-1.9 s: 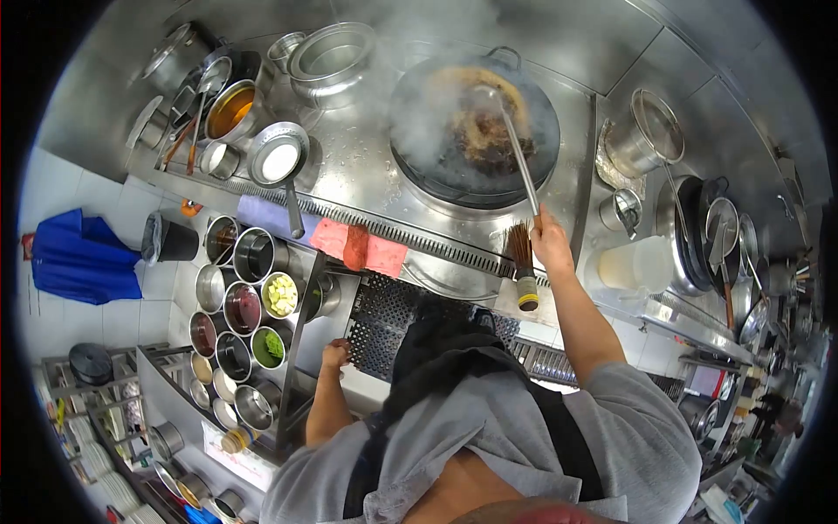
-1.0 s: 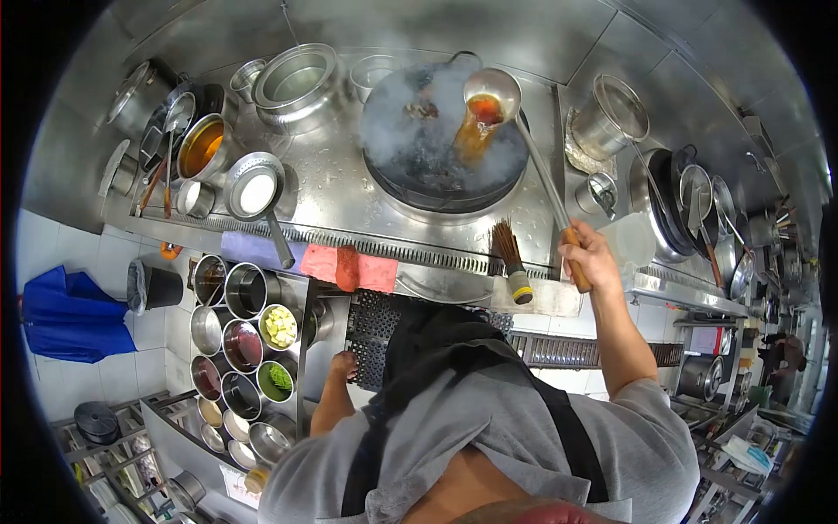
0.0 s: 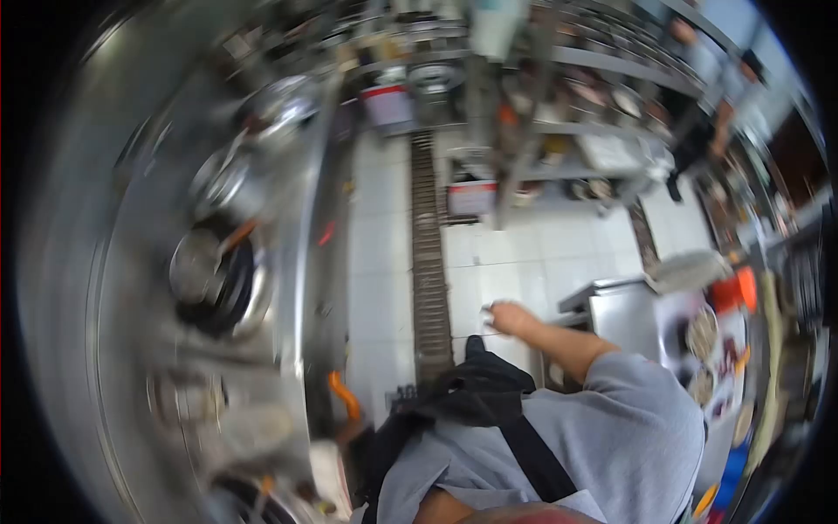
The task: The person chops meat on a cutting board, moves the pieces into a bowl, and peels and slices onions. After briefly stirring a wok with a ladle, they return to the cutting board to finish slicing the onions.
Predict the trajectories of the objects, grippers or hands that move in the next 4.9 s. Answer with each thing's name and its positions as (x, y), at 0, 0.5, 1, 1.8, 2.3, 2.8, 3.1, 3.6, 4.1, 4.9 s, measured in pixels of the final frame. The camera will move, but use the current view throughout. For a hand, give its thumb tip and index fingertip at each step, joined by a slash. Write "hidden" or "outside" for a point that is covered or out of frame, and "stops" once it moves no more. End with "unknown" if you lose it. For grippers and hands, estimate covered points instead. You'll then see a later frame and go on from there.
left hand: (368, 435)/(374, 436) (412, 277)/(412, 282) (633, 165)/(635, 164) (706, 192)/(705, 194) (734, 193)/(733, 195) (758, 215)/(756, 219) (787, 254)/(787, 259) (774, 312)/(772, 315) (791, 368)/(792, 371) (728, 338)/(723, 334)
right hand: (484, 324)/(483, 309) (618, 256)/(621, 255) (623, 254)/(622, 258) (722, 237)/(718, 245) (724, 238)/(721, 243) (751, 235)/(748, 238) (758, 265)/(755, 268) (766, 341)/(763, 343) (758, 360)/(756, 361) (740, 368)/(734, 367)

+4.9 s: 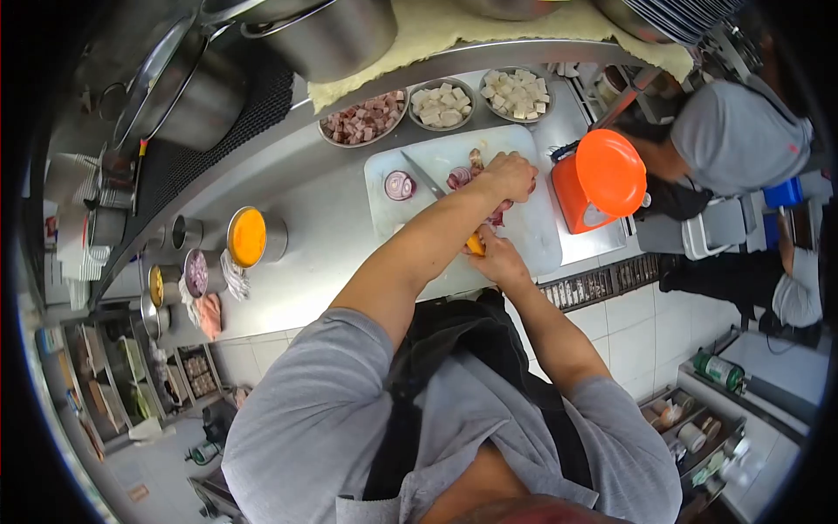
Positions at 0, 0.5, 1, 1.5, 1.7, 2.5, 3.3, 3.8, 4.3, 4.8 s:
yellow-handled knife: (440, 195) (437, 217) (410, 238) (397, 245) (391, 240) (410, 224) (407, 239) (406, 250) (397, 228) (462, 214)
small red onion: hidden (369, 227) (384, 246) (382, 246) (384, 245) (407, 242) (394, 243) (394, 243) (387, 248) (406, 230)
left hand: (524, 186)/(529, 176) (383, 233)/(374, 211) (392, 250)/(381, 229) (392, 251)/(380, 234) (392, 253)/(381, 235) (416, 254)/(406, 227) (400, 251)/(388, 232) (400, 249)/(390, 232) (390, 256)/(381, 236) (395, 229)/(400, 212)
right hand: (470, 247)/(474, 224) (448, 256)/(451, 251) (427, 262)/(430, 269) (412, 266)/(416, 271) (403, 253)/(406, 260) (410, 252)/(418, 254) (422, 258)/(421, 255) (425, 273)/(426, 260) (397, 247)/(406, 260) (453, 237)/(460, 231)

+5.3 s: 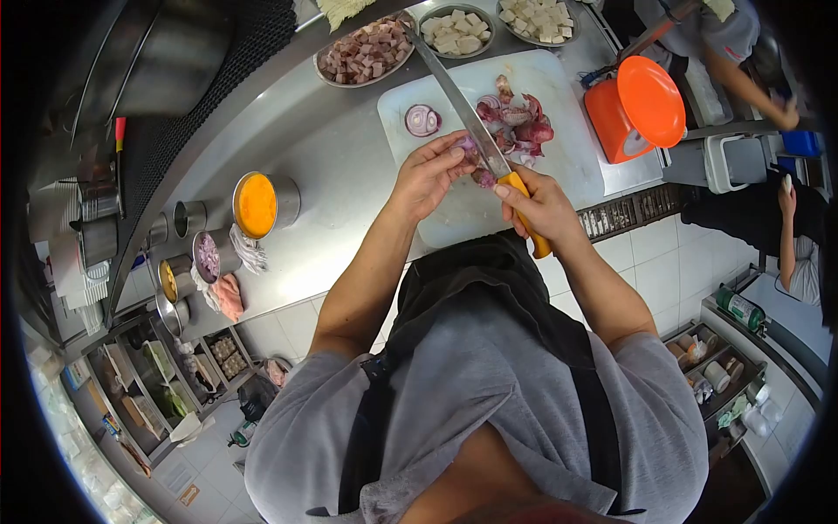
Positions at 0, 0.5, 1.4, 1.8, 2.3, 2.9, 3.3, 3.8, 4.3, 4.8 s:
yellow-handled knife: (483, 140) (482, 149) (458, 143) (489, 139) (500, 141) (516, 131) (484, 134) (466, 145) (511, 124) (488, 189)
small red onion: (467, 149) (456, 147) (468, 172) (478, 168) (464, 164) (453, 167) (451, 167) (452, 186) (434, 181) (411, 200)
left hand: (458, 144)/(467, 130) (450, 137)/(458, 125) (463, 153)/(472, 149) (463, 162)/(476, 144) (463, 168)/(467, 147) (450, 169)/(452, 143) (451, 162)/(452, 152) (450, 179)/(453, 165) (438, 193)/(434, 159) (422, 205)/(405, 187)
right hand: (497, 186)/(494, 162) (497, 197)/(497, 170) (493, 196)/(491, 149) (496, 202)/(494, 165) (500, 200)/(496, 177) (511, 178)/(511, 169) (504, 187)/(517, 142) (486, 194)/(485, 166) (512, 167)/(523, 139) (528, 217)/(528, 206)

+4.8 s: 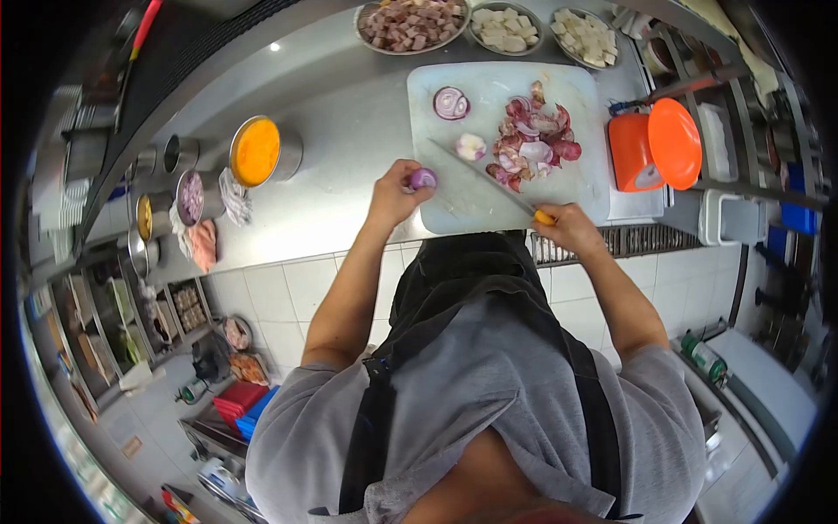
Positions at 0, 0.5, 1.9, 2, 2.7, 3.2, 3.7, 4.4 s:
yellow-handled knife: (500, 186) (531, 189) (471, 170) (463, 168) (459, 170) (449, 171) (472, 164) (453, 166)
small red onion: (422, 179) (451, 177) (457, 172) (456, 169) (454, 170) (455, 169) (457, 174) (453, 178)
left hand: (431, 187)/(418, 165) (459, 181)/(439, 160) (453, 172)/(447, 163) (452, 176)/(447, 166) (445, 181)/(438, 168) (451, 175)/(444, 168) stops
right hand: (535, 223)/(536, 213) (571, 222)/(571, 212) (503, 186)/(510, 190) (495, 184)/(501, 187) (492, 186)/(499, 192) (486, 189)/(491, 190) (500, 180)/(507, 198) (481, 183)/(489, 191)

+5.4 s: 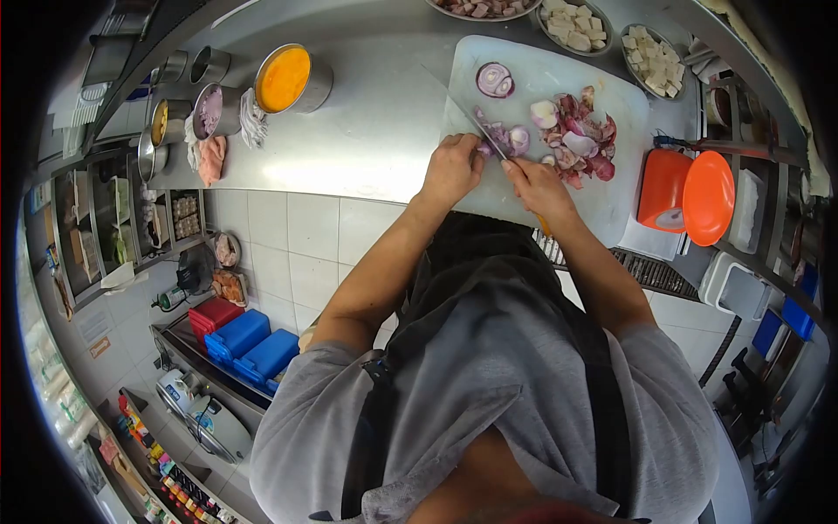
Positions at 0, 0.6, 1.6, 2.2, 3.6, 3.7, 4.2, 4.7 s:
yellow-handled knife: (491, 141) (490, 142) (485, 160) hidden hidden (497, 164) (477, 163) (509, 150)
red onion half: (519, 138) (519, 138) (473, 158) (470, 158) (475, 160) (474, 158) (476, 156) (481, 159)
left hand: (479, 151)/(478, 140) (476, 150)/(476, 141) (465, 163)/(461, 148) (468, 155)/(477, 146) (470, 159)/(464, 151) (465, 160)/(460, 150) (466, 161)/(464, 153) (473, 161)/(485, 146)
right hand: (505, 162)/(510, 173) (504, 163)/(509, 174) (508, 186)/(511, 202) (488, 186)/(491, 189) (519, 192)/(521, 201) (516, 189)/(517, 203) (496, 185)/(506, 189) (526, 181)/(527, 189)

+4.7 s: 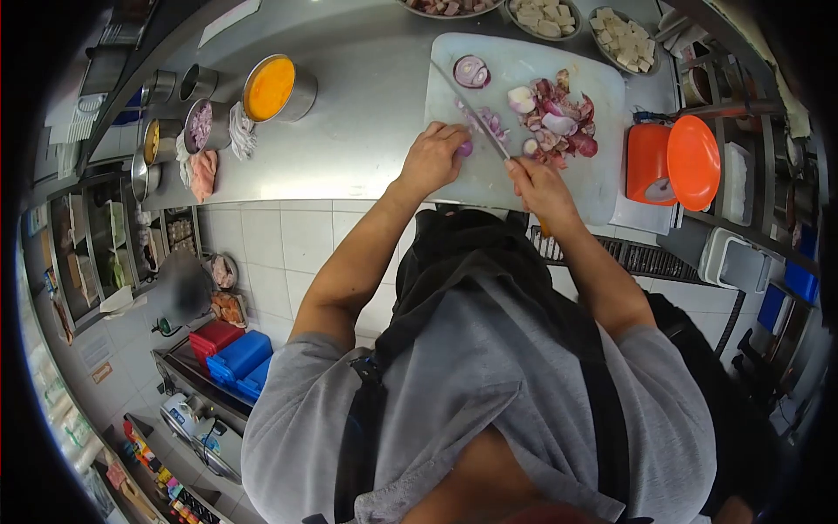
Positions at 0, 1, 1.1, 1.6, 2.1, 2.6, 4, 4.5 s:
yellow-handled knife: (490, 135) (458, 140) (459, 140) (463, 146) (465, 138) (456, 138) (463, 163) (473, 146)
pale peeled onion: (521, 100) (521, 100) (521, 100) (521, 100) (521, 100) (521, 100) (443, 160) (451, 147)
left hand: (456, 150)/(467, 133) (455, 154)/(449, 141) (454, 155)/(449, 142) (455, 151)/(449, 140) (457, 154)/(455, 140) (457, 151)/(454, 140) (440, 163)/(433, 147) (453, 155)/(447, 138)
right hand: (510, 162)/(512, 171) (476, 156)/(484, 164) (480, 161)/(488, 172) (480, 159)/(484, 175) (481, 155)/(488, 167) (474, 156)/(482, 165) (487, 180)/(491, 190) (495, 166)/(499, 174)

